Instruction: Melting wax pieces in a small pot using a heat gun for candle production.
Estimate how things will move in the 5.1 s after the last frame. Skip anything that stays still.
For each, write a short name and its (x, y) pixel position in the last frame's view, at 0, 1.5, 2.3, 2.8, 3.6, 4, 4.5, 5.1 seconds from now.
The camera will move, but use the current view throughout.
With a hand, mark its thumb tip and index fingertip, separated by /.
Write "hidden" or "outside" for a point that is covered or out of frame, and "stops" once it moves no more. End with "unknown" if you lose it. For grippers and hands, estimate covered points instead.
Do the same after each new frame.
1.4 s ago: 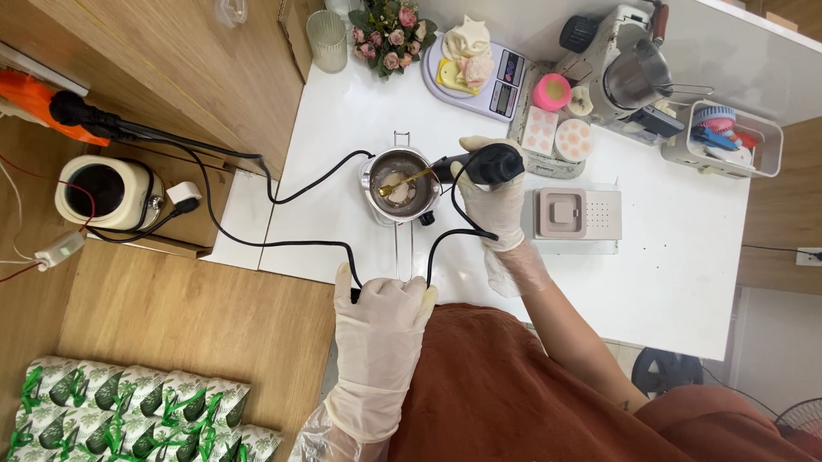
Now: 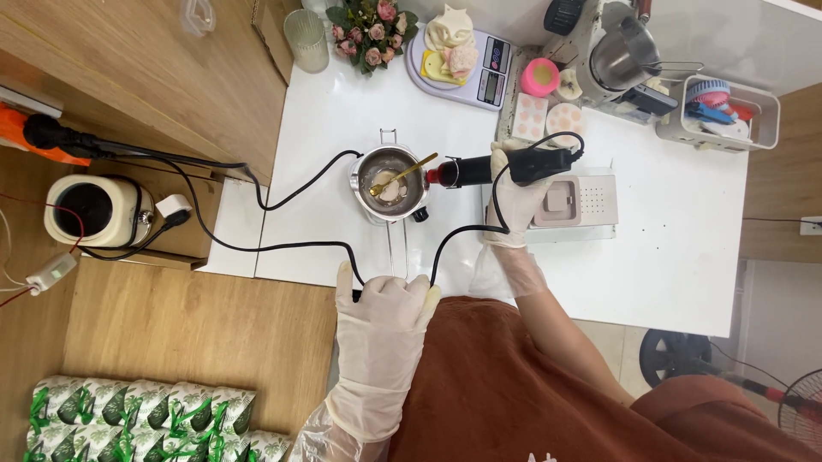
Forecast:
black heat gun with red nozzle: (498, 168) (503, 164) (501, 165) (498, 169) (505, 172) (506, 173) (507, 173) (515, 176)
left hand: (434, 292)/(421, 288) (428, 299)/(419, 287) (424, 304)/(414, 294) (422, 305)/(415, 295) (427, 308)/(423, 294) (431, 304)/(422, 299) (435, 305)/(423, 299) (440, 304)/(425, 299)
right hand: (496, 152)/(512, 144) (501, 150)/(517, 139) (497, 149)/(507, 141) (495, 154)/(507, 144) (503, 158)/(523, 152) (504, 159)/(523, 150) (507, 155)/(520, 149) (519, 160)/(532, 154)

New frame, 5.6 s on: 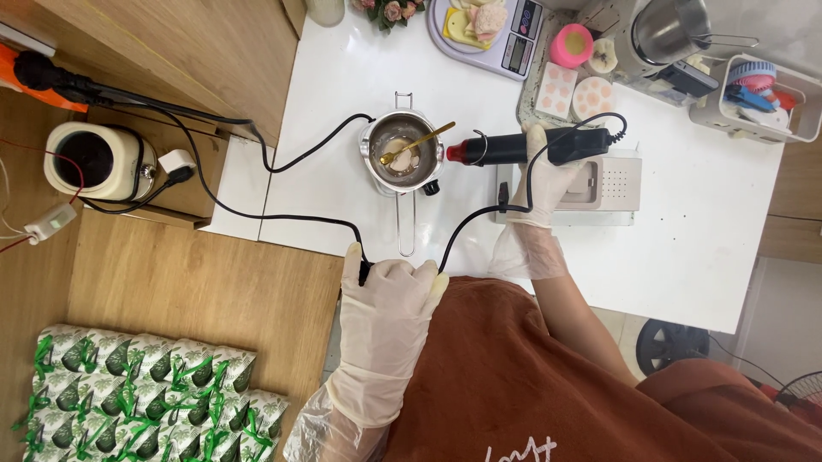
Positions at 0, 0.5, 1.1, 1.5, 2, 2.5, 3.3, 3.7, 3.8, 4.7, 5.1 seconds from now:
left hand: (443, 280)/(430, 273) (442, 278)/(430, 269) (443, 280)/(428, 275) (440, 277)/(432, 265) (449, 272)/(441, 261) (449, 270)/(441, 260) (452, 268)/(444, 254) (449, 267)/(443, 255) stops
right hand: (535, 129)/(551, 125) (533, 132)/(553, 128) (538, 130)/(557, 126) (544, 128)/(555, 128) (547, 128)/(548, 130) (541, 131)/(544, 132) (543, 133)/(548, 133) (535, 136)/(536, 136) (539, 135)/(539, 135) (535, 125)/(556, 121) (534, 121)/(553, 117)

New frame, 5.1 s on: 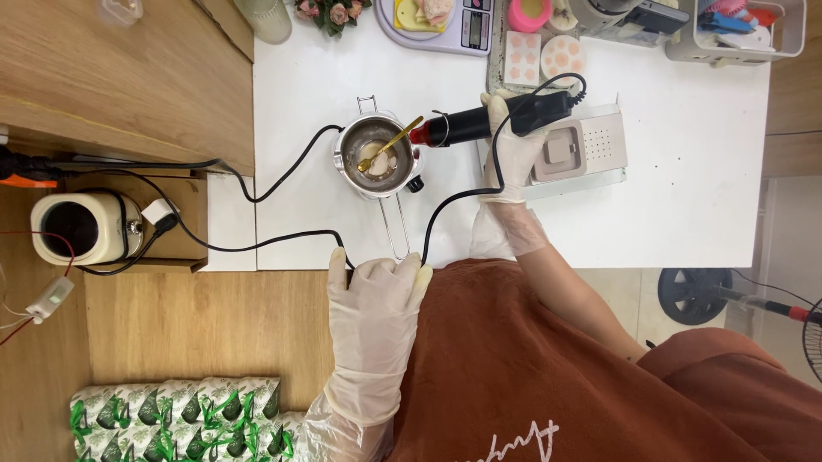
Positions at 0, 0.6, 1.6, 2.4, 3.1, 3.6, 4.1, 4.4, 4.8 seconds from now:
black heat gun with red nozzle: (491, 121) (492, 123) (491, 130) (495, 130) (491, 132) (486, 141) (489, 152) (484, 156) (487, 167)
left hand: (425, 271)/(414, 259) (420, 274)/(410, 260) (420, 279)/(409, 269) (429, 285)/(418, 279) (435, 288)/(423, 280) (425, 284)/(413, 289) (422, 280)/(410, 286) (424, 278)/(412, 283) (426, 280)/(417, 280)
right hand: (494, 100)/(514, 91) (496, 102)/(508, 96) (495, 110)/(507, 102) (501, 109)/(516, 100) (499, 110)/(517, 101) (497, 118)/(499, 114) (497, 137)/(517, 124) (494, 145)/(501, 135) (493, 155)/(502, 144)

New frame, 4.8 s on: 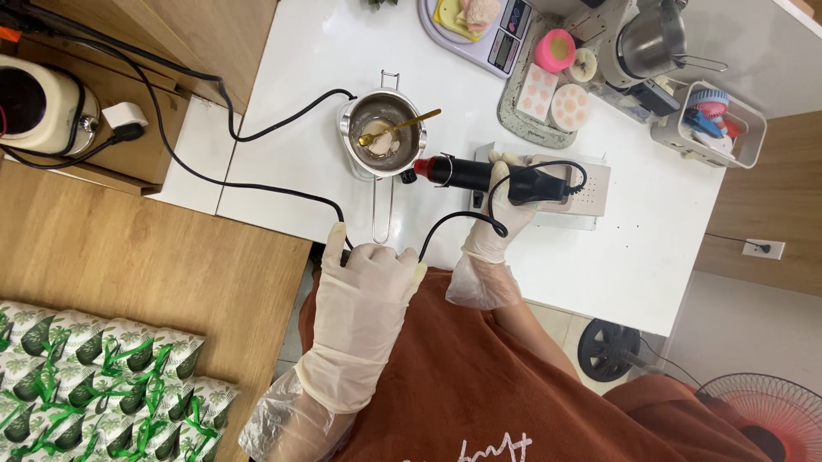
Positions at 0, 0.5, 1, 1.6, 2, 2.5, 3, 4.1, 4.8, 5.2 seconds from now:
black heat gun with red nozzle: (492, 177) (499, 183) (500, 188) (496, 189) (501, 187) (503, 181) (503, 173) (489, 185) (482, 189) (469, 200)
left hand: (417, 267)/(407, 266) (422, 271)/(411, 265) (424, 270)/(415, 260) (423, 268)/(415, 258) (422, 268)/(412, 260) (423, 268)/(416, 257) (422, 266)/(415, 250) (419, 264)/(411, 252) (419, 265)/(410, 254) (414, 264)/(405, 257)
right hand: (501, 166)/(511, 158) (513, 169)/(527, 168) (513, 172)/(518, 174) (511, 173)/(513, 174) (516, 173)/(517, 173) (516, 168)/(524, 170) (519, 158)/(526, 159) (496, 170)/(511, 169) (478, 178)/(498, 170) (451, 193)/(482, 184)

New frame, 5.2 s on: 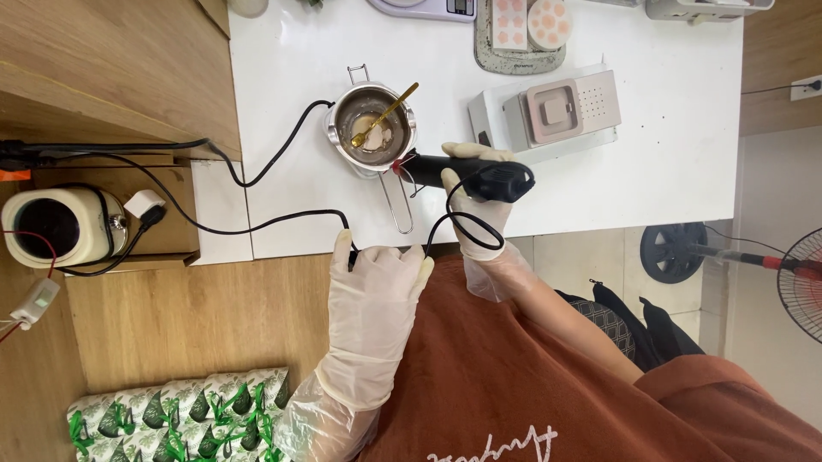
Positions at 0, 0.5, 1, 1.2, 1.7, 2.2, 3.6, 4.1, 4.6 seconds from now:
black heat gun with red nozzle: (465, 175) (438, 211) (420, 223) (417, 228) (420, 226) (423, 232) (425, 219) (418, 222) (447, 112)
left hand: (427, 260)/(416, 255) (413, 290)/(398, 298) (374, 316)/(362, 312) (371, 320)/(359, 319) (371, 319)/(362, 313) (375, 317)/(362, 315) (377, 304)/(363, 309) (379, 297)/(365, 298) (362, 230)/(350, 219)
right hand: (445, 174)/(473, 156) (418, 220)/(446, 199) (401, 243)/(417, 231) (401, 249)/(417, 236) (404, 248)/(419, 237) (404, 256)/(418, 245) (405, 241)/(424, 229) (402, 246)/(417, 230) (417, 132)/(440, 95)

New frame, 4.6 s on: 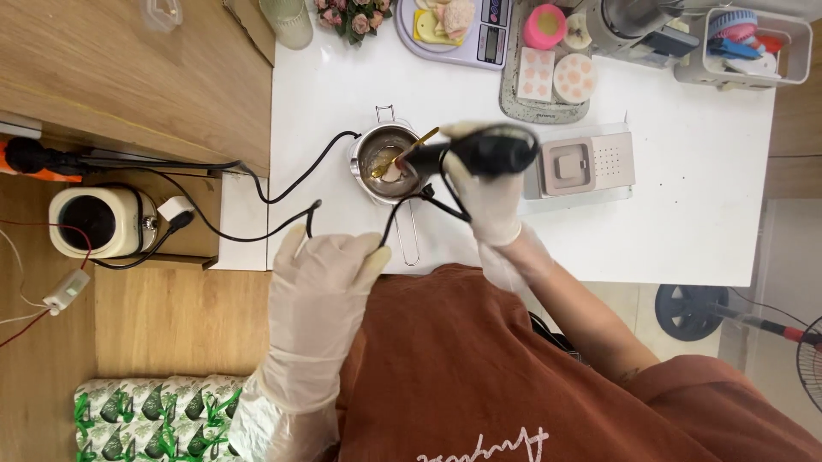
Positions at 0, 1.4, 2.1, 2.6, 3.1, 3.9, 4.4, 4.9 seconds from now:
black heat gun with red nozzle: (470, 153) (373, 30) (373, 41) (389, 46) (386, 41) (377, 32) (356, 45) (345, 57)
left hand: (381, 253)/(372, 241) (320, 204)/(302, 196) (324, 211)/(306, 202) (329, 213)/(315, 200) (328, 210)/(313, 197) (326, 207)/(311, 198) (325, 210)/(309, 201) (322, 215)/(306, 204)
right hand: (441, 168)/(465, 138) (342, 29)/outside (344, 40)/outside (360, 49)/outside (359, 40)/outside (348, 23)/outside (327, 49)/outside (321, 70)/(334, 9)

